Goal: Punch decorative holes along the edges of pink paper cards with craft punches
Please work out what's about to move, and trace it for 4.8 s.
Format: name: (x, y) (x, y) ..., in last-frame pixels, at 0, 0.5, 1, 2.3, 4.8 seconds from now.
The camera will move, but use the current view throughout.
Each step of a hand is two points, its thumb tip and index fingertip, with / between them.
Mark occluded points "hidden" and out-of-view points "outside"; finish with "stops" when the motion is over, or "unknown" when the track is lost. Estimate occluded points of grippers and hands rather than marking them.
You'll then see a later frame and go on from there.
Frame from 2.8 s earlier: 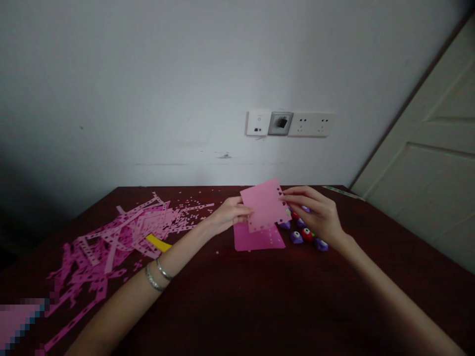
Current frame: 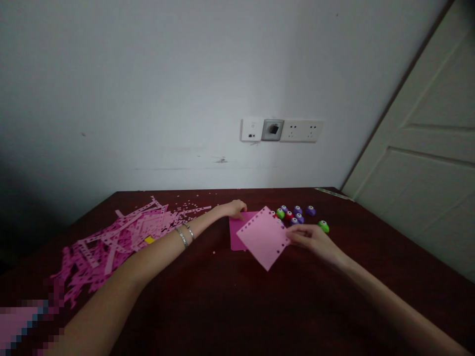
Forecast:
light pink punched card: (264, 237) (245, 270) (245, 273) (275, 243) (299, 211)
dark pink paper stack: (242, 229) (252, 228) (253, 228) (146, 192) (294, 228)
left hand: (245, 219)/(247, 215) (244, 222)/(245, 215) (247, 222)/(243, 213) (142, 174)/(145, 174) (241, 232)/(239, 216)
right hand: (292, 221)/(291, 224) (266, 255)/(265, 260) (266, 258)/(265, 262) (295, 236)/(293, 239) (323, 223)/(324, 221)

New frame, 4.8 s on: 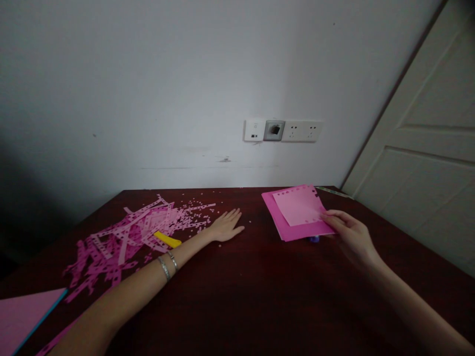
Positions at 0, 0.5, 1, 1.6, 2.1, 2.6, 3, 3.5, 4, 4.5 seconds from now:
light pink punched card: (299, 206) (273, 262) stops
dark pink paper stack: (295, 222) (273, 270) stops
bunch of colorful craft punches: (298, 216) (298, 216) (298, 216) (299, 213) (300, 218) (302, 216) (290, 208) (263, 200) (250, 194) (248, 193)
left hand: (244, 228)/(242, 213) (250, 237)/(255, 224) (227, 212)/(231, 209) (267, 224)/(278, 218) (223, 209)/(223, 209) (303, 240)/(283, 201) (289, 226)/(280, 200) (262, 213)/(258, 194) (250, 208)/(245, 189) (253, 209)/(258, 203)
right hand: (322, 216)/(323, 215) (293, 264)/(296, 264) (294, 223)/(289, 218) (289, 223)/(288, 219) (309, 236)/(323, 207) (307, 232)/(317, 201) (292, 219)/(298, 193) (264, 211)/(267, 188) (251, 205)/(255, 185) (257, 198)/(259, 182)

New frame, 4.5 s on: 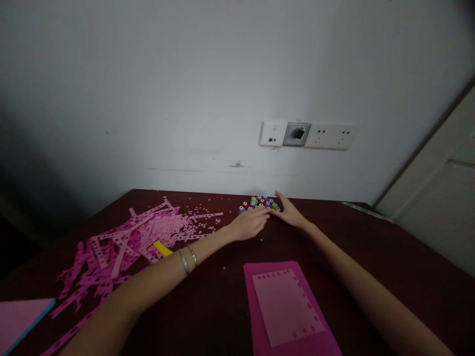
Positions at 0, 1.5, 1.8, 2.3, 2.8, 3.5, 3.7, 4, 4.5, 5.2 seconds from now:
light pink punched card: (286, 306) (282, 311) (283, 312) (274, 302) (259, 264) (264, 320) (262, 320) (262, 320) (262, 320) (270, 268)
dark pink paper stack: (289, 310) (280, 307) (282, 306) (275, 292) (263, 256) (266, 261) stops
yellow utility knife: (163, 249) (163, 249) (163, 249) (163, 249) (170, 262) (192, 207) (189, 199) (185, 187) (292, 260) (312, 280)
left hand: (265, 224)/(272, 217) (242, 238)/(242, 219) (256, 260)/(263, 243) (219, 231)/(225, 232) (170, 261)/(181, 258) (187, 204)/(193, 203) unknown
right hand: (270, 210)/(274, 191) (281, 312)/(264, 283) (282, 311)/(264, 283) (274, 296)/(262, 271) (260, 260)/(254, 245) (271, 277)/(262, 273) (276, 293)/(271, 295) (271, 268)/(258, 273) (286, 259)/(279, 262) (305, 272)/(302, 276)

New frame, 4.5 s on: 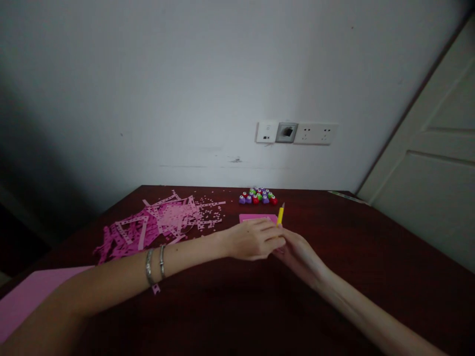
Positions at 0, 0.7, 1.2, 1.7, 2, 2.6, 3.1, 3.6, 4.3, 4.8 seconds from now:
light pink punched card: (258, 221) (265, 229) (263, 220) (264, 274) (260, 274) (260, 264) (265, 262) (266, 261) (268, 257) (269, 255)
yellow utility knife: (280, 219) (298, 236) (293, 228) (305, 234) (294, 253) (272, 228) (289, 230) (291, 253) (283, 247) (282, 247)
left hand: (272, 245)/(278, 243) (266, 245)/(264, 234) (258, 231)/(258, 230) (236, 283)/(249, 283) (247, 297)/(253, 285) (250, 286)/(262, 257) (261, 283)/(271, 271) (266, 278)/(274, 260) (265, 278)/(276, 258) (265, 278)/(276, 255)
right hand: (278, 226)/(273, 230) (293, 238)/(292, 242) (288, 230)/(287, 235) (306, 243)/(303, 248) (298, 267)/(291, 259) (272, 236)/(270, 233) (292, 240)/(286, 234) (293, 265)/(283, 255) (292, 267)/(284, 256) (297, 274)/(285, 256)

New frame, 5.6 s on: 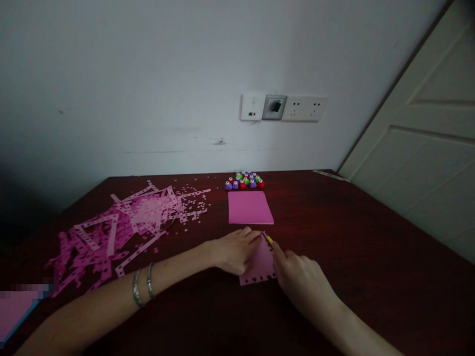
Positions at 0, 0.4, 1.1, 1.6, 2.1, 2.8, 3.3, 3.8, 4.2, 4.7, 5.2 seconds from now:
light pink punched card: (258, 258) (259, 258) (257, 258) (257, 257) (258, 258) (258, 257) (266, 248) (263, 253) stops
yellow utility knife: (270, 241) (271, 241) (270, 244) (273, 252) (279, 266) (292, 281) (296, 251) (286, 248) (282, 244) (279, 241) (279, 241)
left hand: (251, 264)/(264, 242) (250, 265)/(264, 240) (250, 267)/(264, 242) (252, 266)/(265, 242) (255, 269)/(264, 241) (260, 267)/(260, 239) (263, 272)/(270, 253) (258, 265)/(261, 247) (256, 265)/(264, 245) (255, 263)/(266, 243) (259, 247)/(265, 240)
right hand: (285, 263)/(272, 244) (285, 258)/(273, 240) (284, 264)/(272, 246) (289, 276)/(275, 255) (299, 298)/(284, 273) (315, 316)/(297, 289) (313, 269)/(298, 253) (295, 257)/(280, 243) (289, 254)/(276, 242) stops

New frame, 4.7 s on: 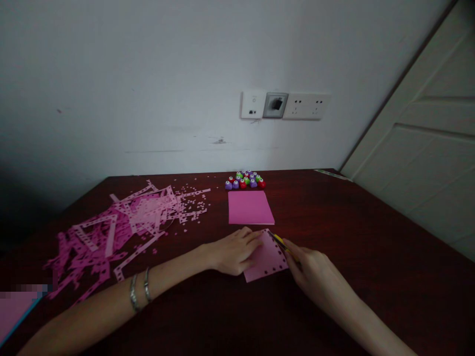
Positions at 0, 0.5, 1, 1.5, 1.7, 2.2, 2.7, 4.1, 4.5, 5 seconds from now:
light pink punched card: (262, 255) (263, 255) (262, 255) (262, 255) (262, 254) (261, 255) (261, 255) (265, 264) stops
yellow utility knife: (281, 242) (281, 242) (279, 241) (278, 243) (279, 248) (288, 264) (296, 278) (278, 248) stops
left hand: (256, 265)/(267, 245) (260, 248)/(266, 241) (264, 249)/(269, 235) (266, 249)/(270, 235) (265, 247)/(268, 235) (268, 252)/(268, 233) (266, 251)/(268, 233) (266, 272)/(263, 244) (266, 274)/(265, 241) (267, 274)/(266, 241)
right hand: (289, 254)/(278, 242) (289, 254)/(277, 241) (288, 254)/(278, 241) (291, 260)/(278, 243) (294, 269)/(281, 250) (305, 295)/(293, 270) (320, 314)/(302, 287) (290, 263)/(276, 248) (288, 262)/(277, 247) (291, 270)/(277, 251)

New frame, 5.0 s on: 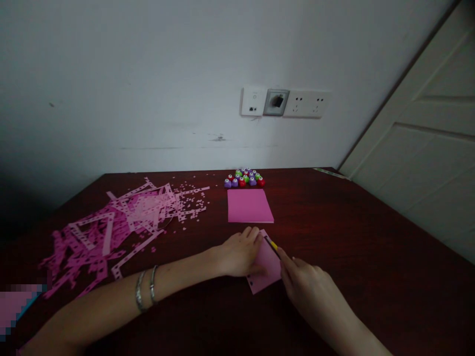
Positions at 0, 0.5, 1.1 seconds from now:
yellow utility knife: (275, 247) (282, 260) (295, 280)
right hand: (290, 268)/(276, 249) (300, 289)/(286, 266) (323, 320)/(302, 291)

